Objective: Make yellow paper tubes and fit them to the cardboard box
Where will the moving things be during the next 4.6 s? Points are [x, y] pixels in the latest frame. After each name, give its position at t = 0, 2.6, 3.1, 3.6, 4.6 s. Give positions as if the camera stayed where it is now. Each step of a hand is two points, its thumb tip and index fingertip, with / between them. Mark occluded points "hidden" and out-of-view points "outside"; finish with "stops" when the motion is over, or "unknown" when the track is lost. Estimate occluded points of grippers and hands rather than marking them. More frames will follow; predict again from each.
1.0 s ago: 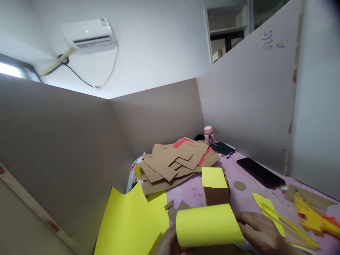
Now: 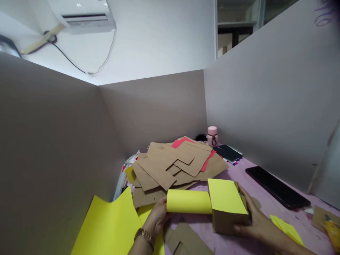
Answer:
yellow paper tube: [189, 202] hidden hidden hidden outside

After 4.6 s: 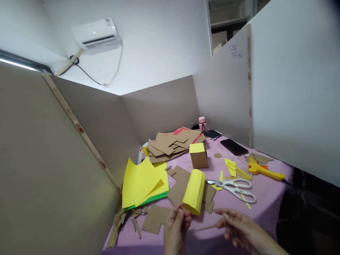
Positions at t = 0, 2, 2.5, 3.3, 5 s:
yellow paper tube: [194, 191] [212, 195] [212, 195] [212, 195] [217, 197]
right hand: [221, 215]/[217, 214] [223, 205]/[221, 206] [222, 208]/[219, 214] [226, 210]/[226, 224] [231, 194]/[237, 198]

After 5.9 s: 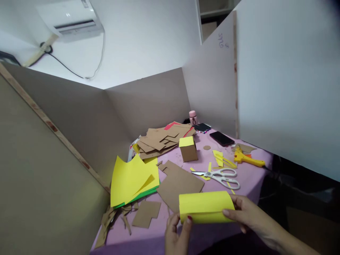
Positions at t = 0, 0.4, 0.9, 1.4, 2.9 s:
left hand: [189, 217]/[189, 213] [194, 224]/[195, 214] unknown
right hand: [220, 215]/[214, 205] [223, 213]/[218, 205] [235, 174]/[232, 173] [244, 160]/[244, 159] unknown

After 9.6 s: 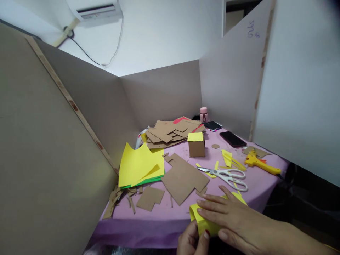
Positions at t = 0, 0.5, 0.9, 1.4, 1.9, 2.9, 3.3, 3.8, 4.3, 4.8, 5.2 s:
yellow paper tube: [210, 217] [212, 216] [216, 214] [214, 213] [203, 204] [184, 184] stops
right hand: [215, 240]/[196, 214] [215, 241]/[197, 215] [230, 214]/[213, 192] [235, 200]/[224, 189] [215, 198]/[213, 199] [199, 187]/[195, 188] [201, 192]/[193, 189] [196, 173]/[197, 179] [195, 178]/[191, 177] [194, 186]/[189, 179] [192, 187]/[187, 179]

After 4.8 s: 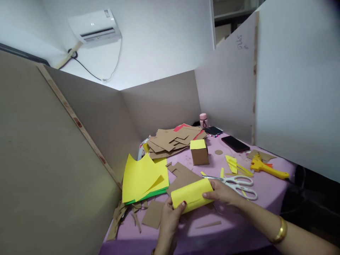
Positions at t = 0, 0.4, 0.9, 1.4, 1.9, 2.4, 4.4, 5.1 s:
yellow paper tube: [192, 196] [191, 193] [191, 196] [192, 198] [192, 198] [191, 198] [209, 235] [190, 189]
left hand: [187, 201]/[183, 191] [187, 199]/[180, 192] [177, 213]/[187, 208] [188, 222]/[191, 203] [187, 220]/[191, 204] [181, 217]/[187, 212] [181, 214]/[182, 219] [187, 189]/[187, 181]
right hand: [202, 198]/[196, 190] [200, 200]/[194, 190] [207, 199]/[199, 202] [211, 215]/[196, 195] [211, 215]/[196, 194] [214, 207]/[202, 205] [221, 233]/[217, 217] [199, 195]/[196, 185]

